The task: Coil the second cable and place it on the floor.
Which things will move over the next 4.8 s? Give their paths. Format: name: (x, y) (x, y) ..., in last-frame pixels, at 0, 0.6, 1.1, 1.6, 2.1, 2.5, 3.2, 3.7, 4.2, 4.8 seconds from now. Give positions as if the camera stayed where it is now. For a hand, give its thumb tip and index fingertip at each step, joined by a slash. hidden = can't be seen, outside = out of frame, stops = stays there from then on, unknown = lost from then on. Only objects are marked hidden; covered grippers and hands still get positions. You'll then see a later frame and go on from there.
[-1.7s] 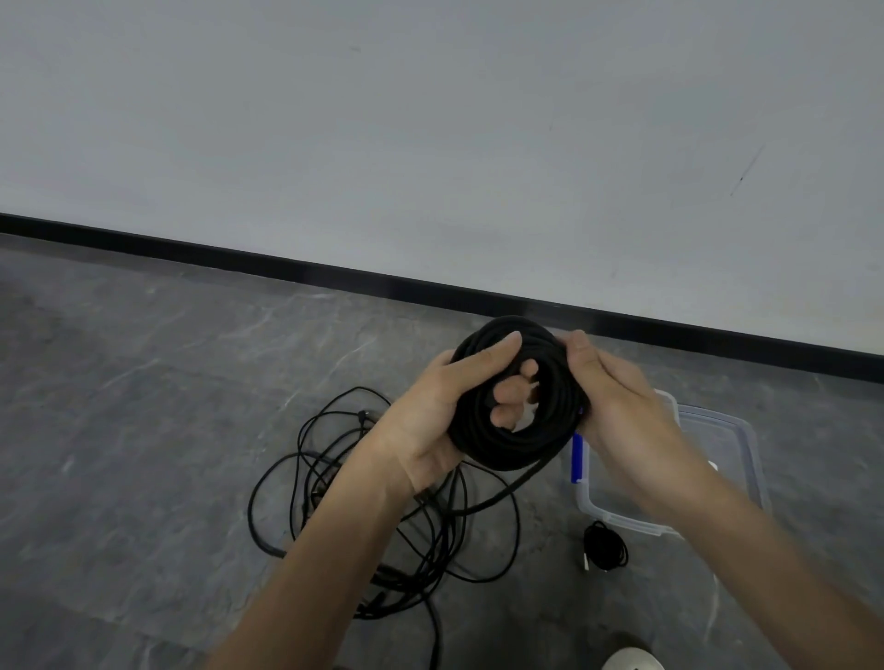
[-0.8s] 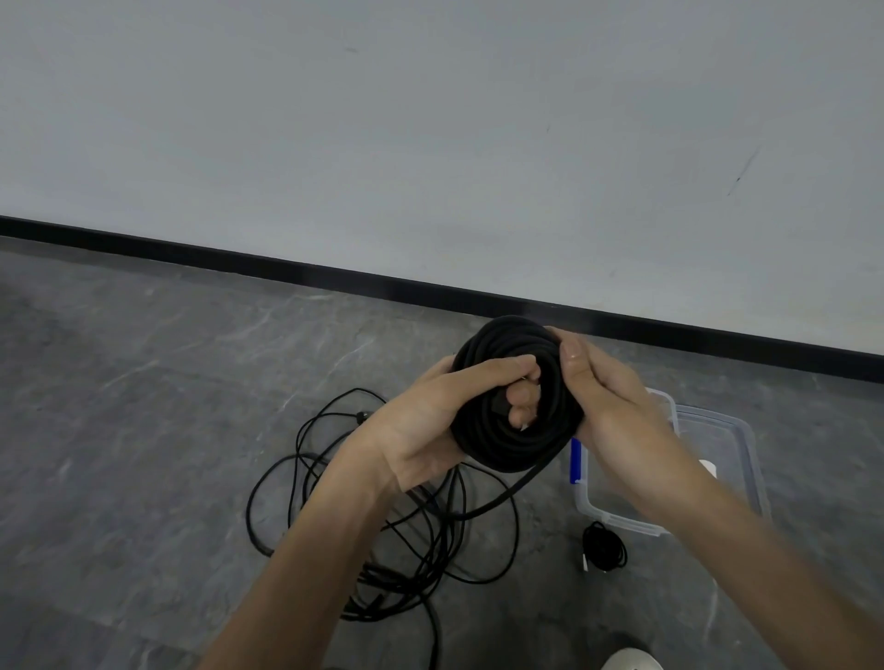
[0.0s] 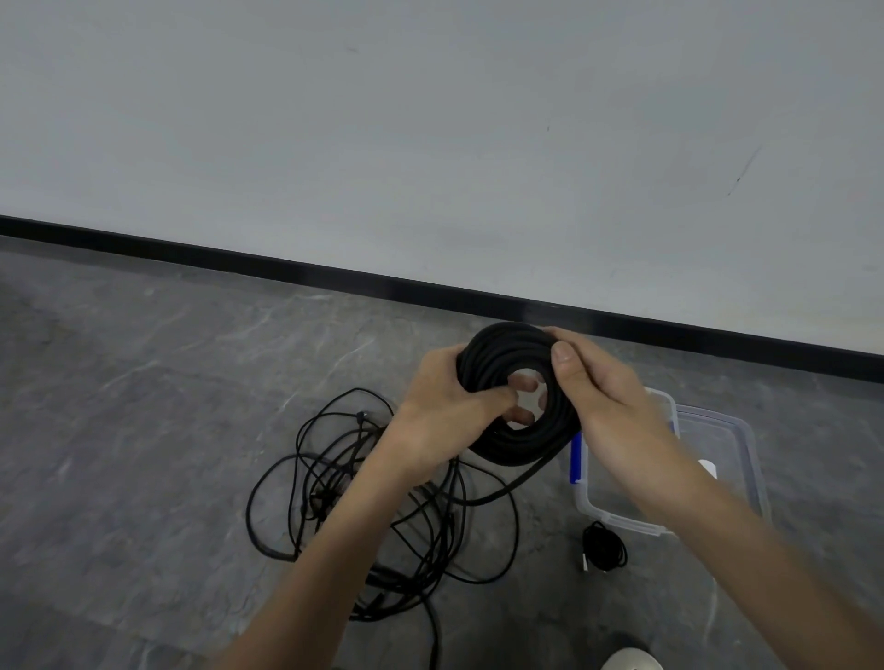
thick black cable: (518, 395) (522, 392) (516, 401) (518, 390) (508, 393) (494, 378) (459, 358) (428, 344) (412, 333) (498, 440)
left hand: (522, 392)/(534, 372) (529, 346)/(538, 362) (530, 393)/(535, 386) (533, 366)/(533, 386) (526, 350)/(526, 369) (509, 315)/(505, 346) (473, 321)/(461, 325) (461, 302)/(457, 325) (459, 301)/(455, 334) (533, 348)/(534, 442)
right hand: (552, 343)/(520, 330) (565, 336)/(526, 325) (555, 345)/(515, 329) (558, 338)/(507, 351) (543, 345)/(494, 352) (550, 350)/(486, 373) (484, 431)/(463, 391) (450, 466)/(432, 434) (449, 481)/(416, 440) (519, 412)/(528, 401)

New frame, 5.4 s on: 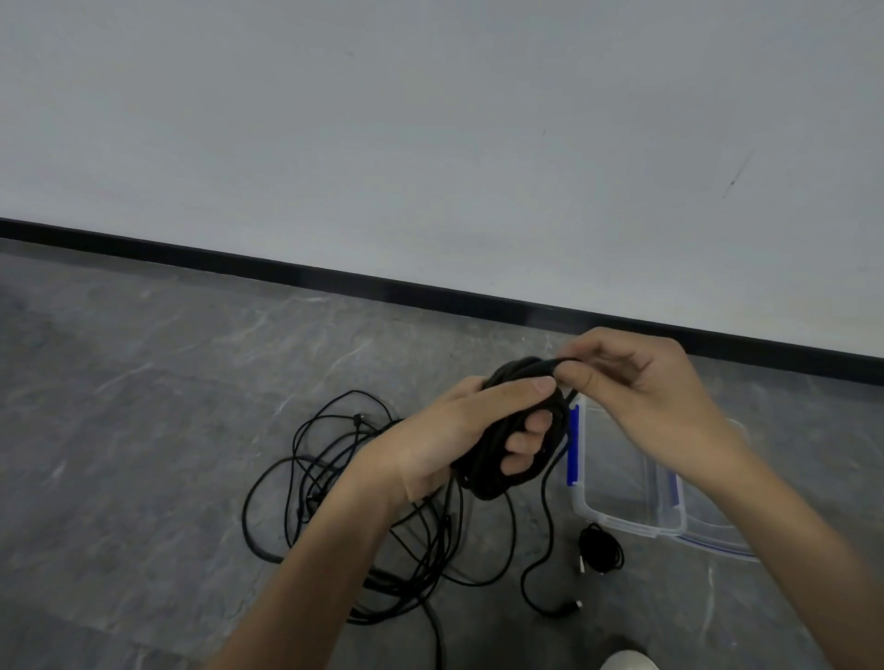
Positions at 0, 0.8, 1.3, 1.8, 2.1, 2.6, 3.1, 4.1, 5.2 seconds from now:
thick black cable: (511, 428) (487, 376) (449, 351) (412, 335) (418, 324) (461, 364) (493, 442) (487, 416) (457, 350)
left hand: (551, 381)/(542, 422) (493, 317)/(484, 351) (433, 288)/(446, 317) (445, 314)/(430, 308) (468, 319)/(463, 335) (524, 372)/(477, 409) (583, 433)/(533, 462) (526, 379)/(503, 404) (464, 324)/(455, 323)
right hand: (559, 371)/(546, 365) (534, 370)/(513, 400) (503, 418)/(484, 391) (486, 465)/(469, 449) (478, 487)/(469, 482) (476, 448)/(468, 465) (517, 433)/(520, 417) (544, 382)/(532, 388) (517, 394)/(498, 388)

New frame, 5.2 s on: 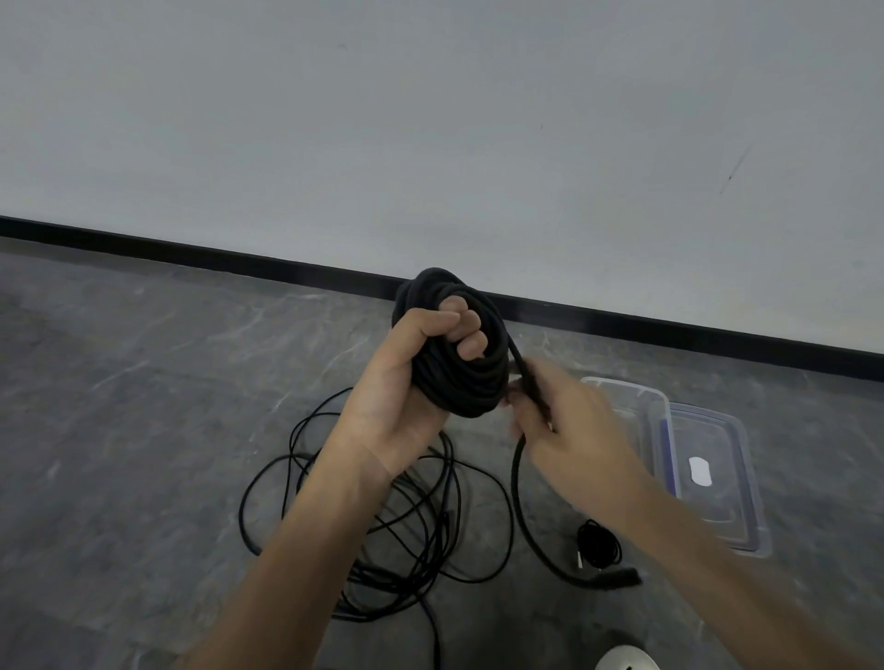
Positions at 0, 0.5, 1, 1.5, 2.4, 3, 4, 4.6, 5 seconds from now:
thick black cable: (453, 347) (433, 332) (419, 319) (484, 379) (489, 438) (510, 437) (509, 435) (520, 410) (507, 407)
left hand: (460, 320)/(451, 319) (441, 307)/(432, 311) (485, 303)/(468, 333) (533, 348)/(503, 423) (572, 413)/(520, 459) (556, 402)/(546, 431) (555, 376)/(547, 437) (552, 399)/(547, 380) (536, 379)/(525, 392)
right hand: (515, 391)/(496, 385) (473, 421)/(468, 391) (451, 457)/(457, 474) (462, 456)/(480, 452) (537, 417)/(525, 411) (542, 372)/(544, 370) (546, 330)/(515, 388) (563, 317)/(508, 371) (551, 350)/(526, 339)

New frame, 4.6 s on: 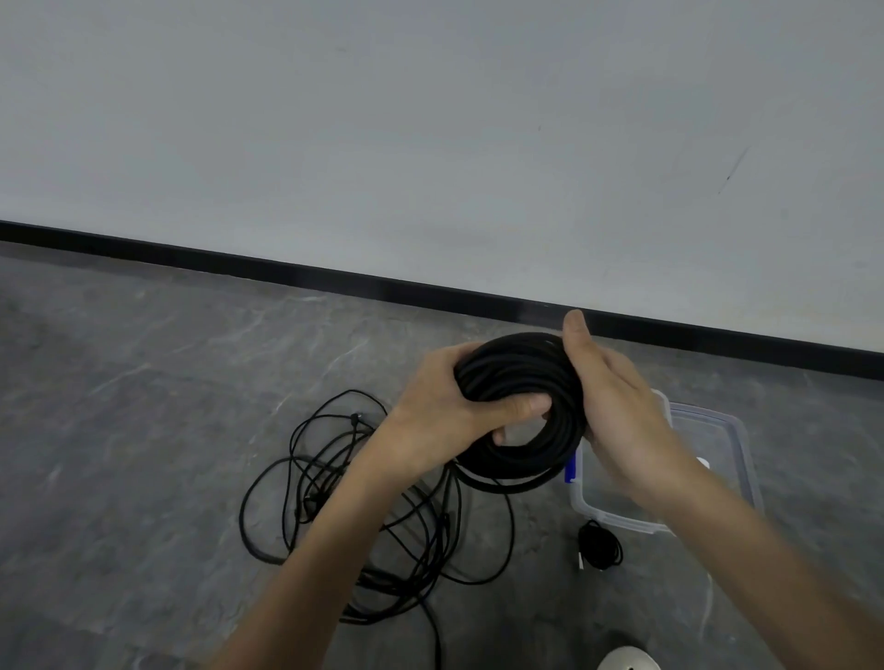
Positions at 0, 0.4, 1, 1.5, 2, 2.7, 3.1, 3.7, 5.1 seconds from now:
thick black cable: (518, 412) (506, 408) (496, 426) (526, 438) (512, 419) (503, 411) (491, 402) (494, 402) (520, 408)
left hand: (550, 400)/(546, 381) (534, 380)/(523, 394) (534, 402)/(528, 395) (559, 433)/(552, 392) (535, 391)/(522, 359) (526, 370)/(510, 356) (511, 352)/(498, 356) (514, 400)/(490, 339) (531, 386)/(526, 364)
right hand: (561, 319)/(506, 372) (548, 352)/(524, 340) (530, 379)/(501, 376) (538, 376)/(512, 364) (570, 345)/(524, 372) (497, 420)/(506, 343) (494, 389)/(506, 367) (520, 374)/(529, 379) (564, 319)/(551, 347)

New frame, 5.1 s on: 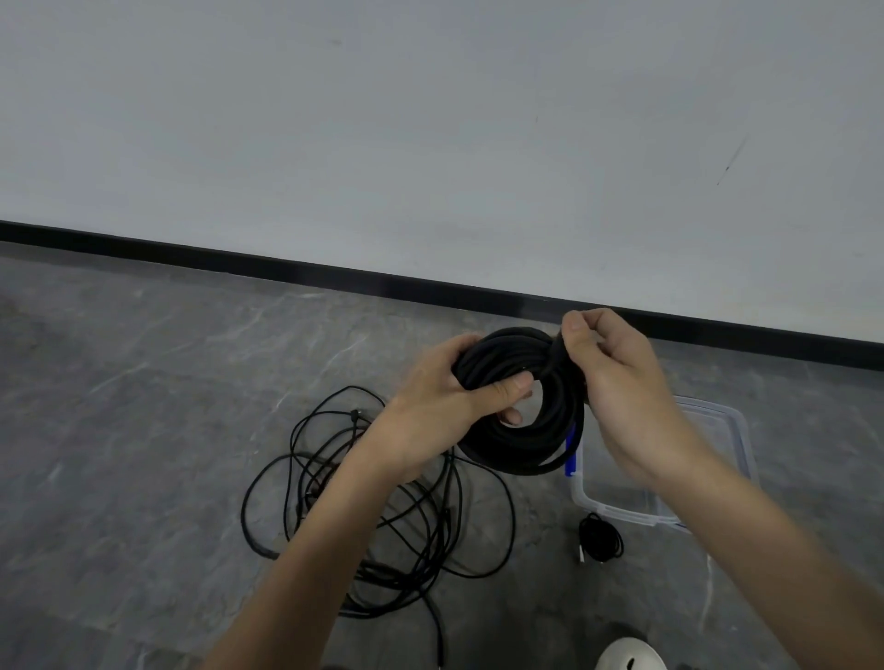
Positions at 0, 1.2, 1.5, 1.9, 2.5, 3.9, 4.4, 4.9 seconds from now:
thick black cable: (519, 401) (519, 386) (516, 364) (552, 378) (652, 379) (678, 577) (661, 567) (658, 568)
left hand: (529, 378)/(524, 357) (537, 373)/(519, 338) (534, 371)/(513, 324) (537, 400)/(568, 371) (624, 460)/(647, 354) (668, 583)/(653, 535) (668, 621)/(647, 550) (652, 618)/(642, 547)
right hand: (562, 311)/(550, 339) (586, 308)/(541, 327) (584, 335)/(553, 424) (588, 331)/(567, 419) (664, 357)/(646, 386) (690, 579)/(694, 562) (668, 565)/(674, 555) (667, 594)/(693, 548)

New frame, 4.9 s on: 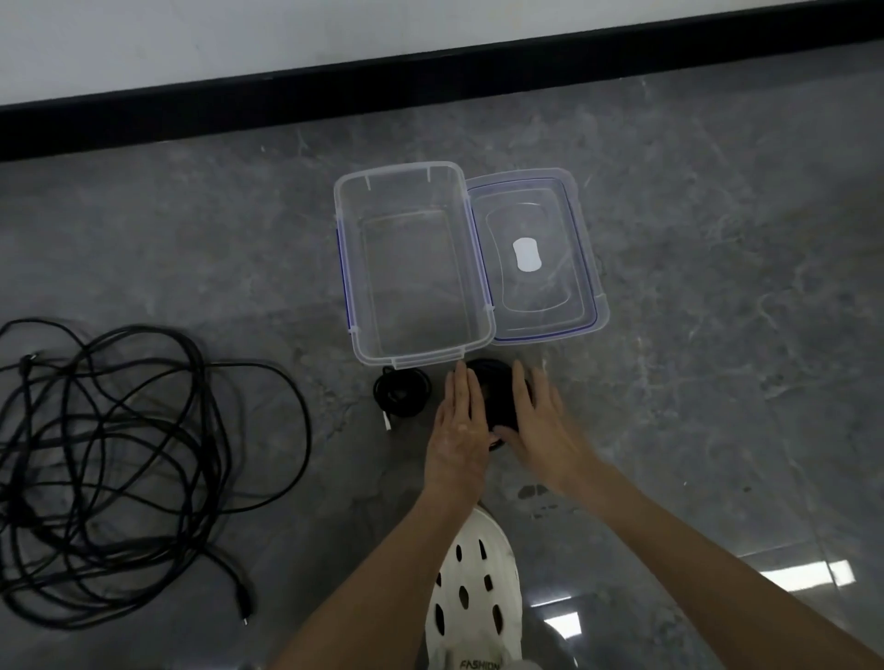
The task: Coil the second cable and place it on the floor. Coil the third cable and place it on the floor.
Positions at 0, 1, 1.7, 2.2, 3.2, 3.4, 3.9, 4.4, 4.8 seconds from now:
thin black cable: (113, 449) (113, 449) (113, 449) (113, 449) (113, 449) (118, 445) (120, 449) (50, 451) outside
left hand: (488, 453)/(465, 383) (481, 469)/(460, 399) (374, 440)/(378, 388) (85, 456)/(93, 433) (65, 471)/(53, 449) (58, 470)/(51, 459) (85, 530)/(71, 504) (4, 456)/(2, 461) outside
right hand: (495, 426)/(517, 363) (492, 426)/(512, 358) (441, 379)/(443, 320) (122, 407)/(150, 394) (130, 466)/(131, 450) (132, 467)/(135, 455) (144, 477)/(145, 465) (16, 458)/(27, 479) outside

